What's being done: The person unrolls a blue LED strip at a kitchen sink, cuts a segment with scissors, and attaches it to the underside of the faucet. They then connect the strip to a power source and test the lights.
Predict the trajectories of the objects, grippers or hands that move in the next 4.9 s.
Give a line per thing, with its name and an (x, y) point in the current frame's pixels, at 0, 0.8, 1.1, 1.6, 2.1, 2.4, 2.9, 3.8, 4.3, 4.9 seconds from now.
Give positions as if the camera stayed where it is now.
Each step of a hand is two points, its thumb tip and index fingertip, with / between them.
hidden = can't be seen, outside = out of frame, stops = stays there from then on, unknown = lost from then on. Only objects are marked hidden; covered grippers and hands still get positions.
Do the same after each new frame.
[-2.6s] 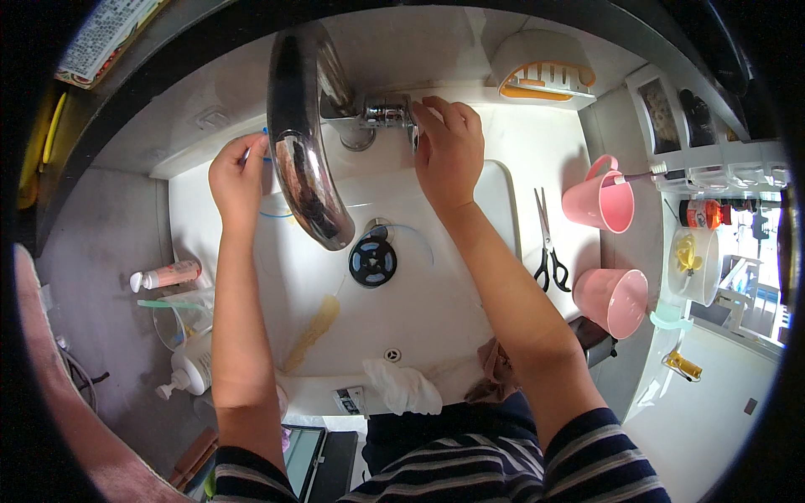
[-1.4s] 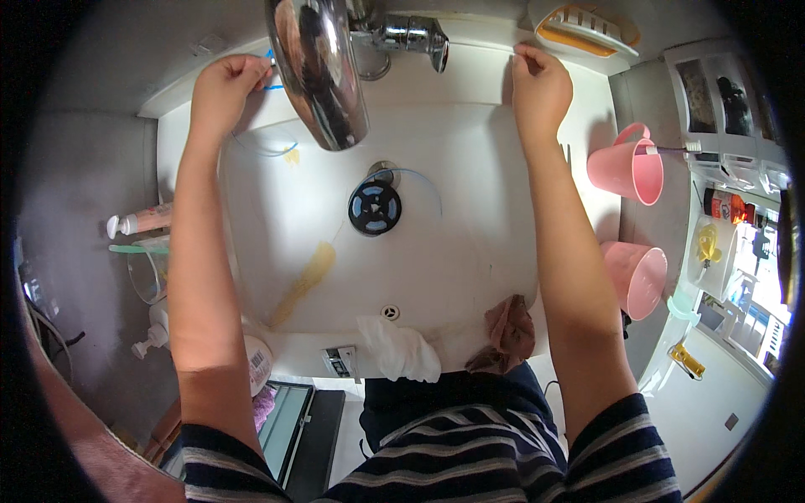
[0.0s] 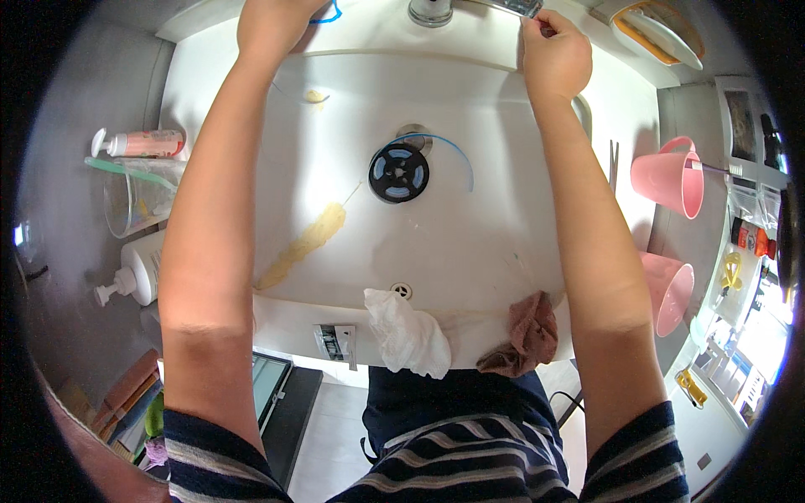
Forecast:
right hand: (527, 19)/(535, 19) (527, 20)/(533, 20) (528, 22)/(529, 17) (580, 53)/(575, 41) (579, 53)/(575, 38) (573, 53)/(574, 38) (557, 48)/(563, 35) (512, 32)/(513, 14) (526, 39)/(526, 21) (526, 38)/(525, 25)

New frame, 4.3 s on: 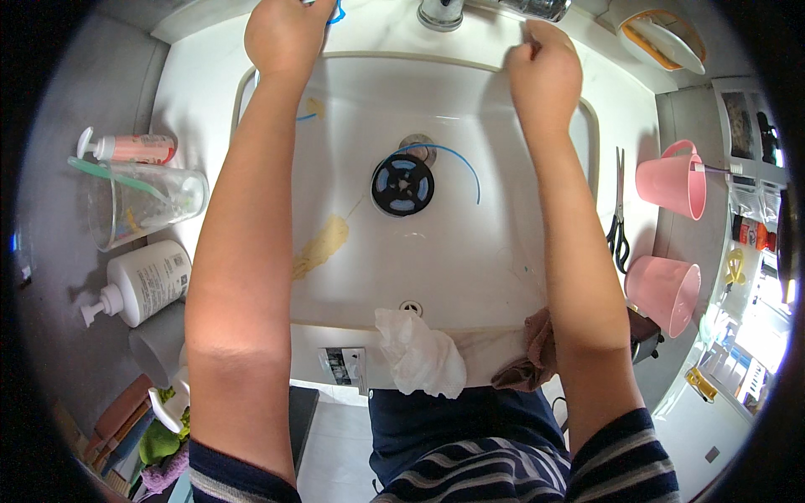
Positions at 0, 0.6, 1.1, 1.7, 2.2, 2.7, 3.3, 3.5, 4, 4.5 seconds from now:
right hand: (531, 47)/(530, 29) (531, 46)/(529, 33) (504, 34)/(505, 21) (498, 36)/(488, 12) (493, 35)/(487, 16) (526, 43)/(520, 22) (520, 44)/(513, 23) (518, 43)/(510, 23) (499, 36)/(498, 37) (511, 44)/(495, 22)

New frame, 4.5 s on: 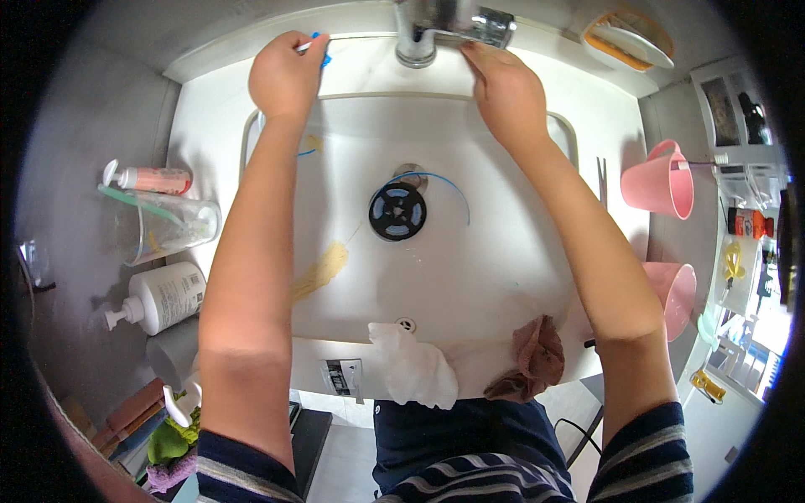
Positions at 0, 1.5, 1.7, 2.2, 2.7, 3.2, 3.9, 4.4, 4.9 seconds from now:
right hand: (486, 69)/(469, 49) (469, 67)/(449, 44) (468, 66)/(446, 42) (483, 63)/(459, 41) (481, 66)/(460, 38) (412, 91)/(388, 70) (371, 71)/(353, 49) (368, 73)/(361, 48) (373, 82)/(376, 51)

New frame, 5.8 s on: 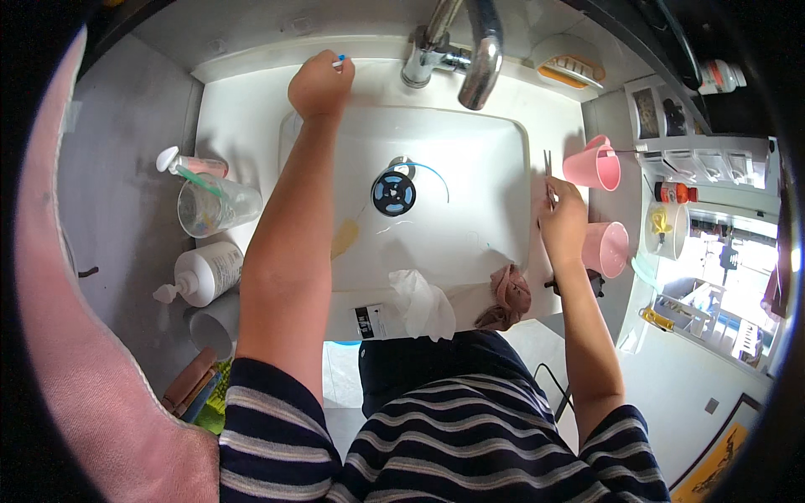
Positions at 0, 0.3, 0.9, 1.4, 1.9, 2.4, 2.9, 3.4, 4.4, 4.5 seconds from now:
black-handled scissors: (550, 189) (550, 198) (497, 190) (340, 79) (335, 63) (339, 63) (344, 56) (348, 50) (337, 56) (337, 56)
right hand: (548, 201)/(549, 181) (548, 214)/(559, 194) (508, 205)/(511, 197) (376, 83)/(367, 87) (376, 63)/(361, 65) (379, 64)/(372, 60) (380, 54)/(369, 54) (376, 52)/(372, 45) (370, 54)/(361, 49) (370, 54)/(360, 50)

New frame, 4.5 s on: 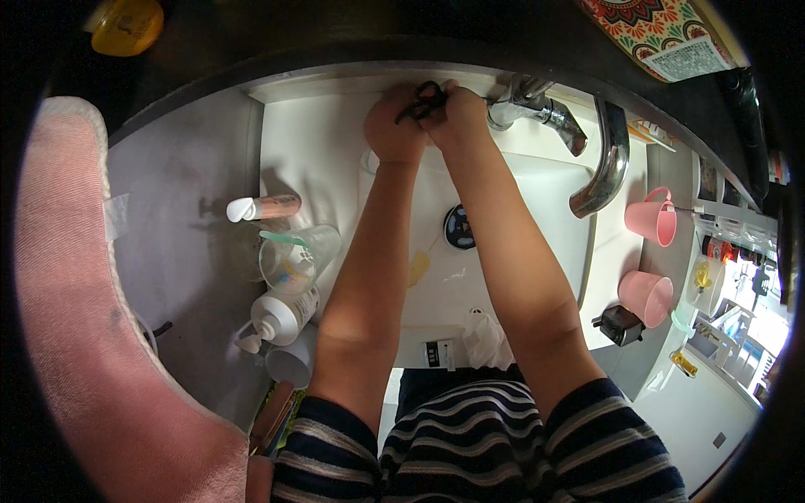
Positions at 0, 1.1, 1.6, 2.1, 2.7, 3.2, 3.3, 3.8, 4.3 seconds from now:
black-handled scissors: (426, 102) (567, 160) (550, 114) (544, 101) (560, 106) (552, 109) (539, 105) (551, 107) (577, 181)
left hand: (417, 99)/(420, 92) (422, 87)/(406, 89) (420, 83)/(401, 85) (415, 81)/(397, 85) (418, 83)/(400, 86) stops
right hand: (447, 83)/(436, 76) (552, 165)/(560, 161) (552, 115)/(557, 114) (547, 102)/(565, 106) (568, 115)/(572, 112) (556, 112)/(562, 108) (544, 106)/(551, 102) (554, 109)/(563, 110) (582, 192)/(582, 182)

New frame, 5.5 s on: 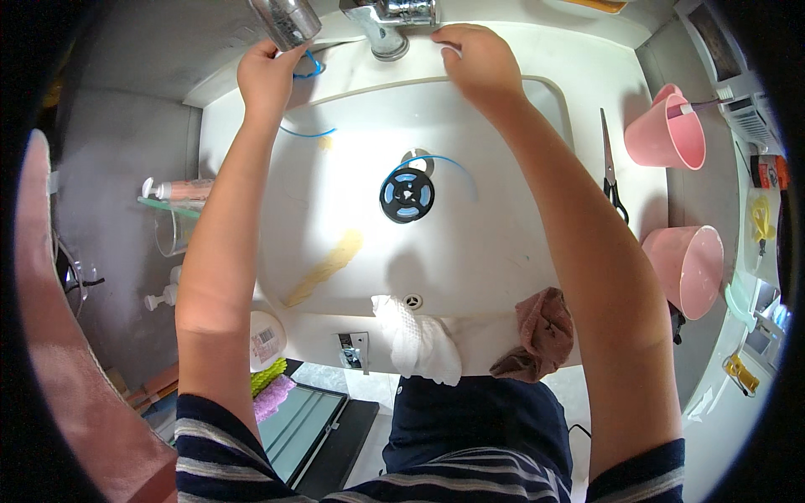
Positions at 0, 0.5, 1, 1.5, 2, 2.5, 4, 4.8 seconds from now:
LED strip segment with blue backing: (306, 49) (290, 50) (297, 53) (305, 58) (310, 55) (309, 53) (317, 52) (333, 49)
left hand: (305, 39)/(298, 50) (288, 26)/(290, 38) (294, 41)/(289, 52) (304, 53)/(295, 64) (310, 52)/(300, 63) (310, 49)/(296, 60) (321, 48)/(305, 62) (331, 49)/(311, 58)
right hand: (450, 48)/(438, 36) (451, 25)/(445, 16) (446, 30)/(439, 26) (440, 29)/(438, 30) (436, 29)/(436, 31) (426, 30)/(430, 34) (428, 31)/(420, 29) (470, 43)/(450, 31)

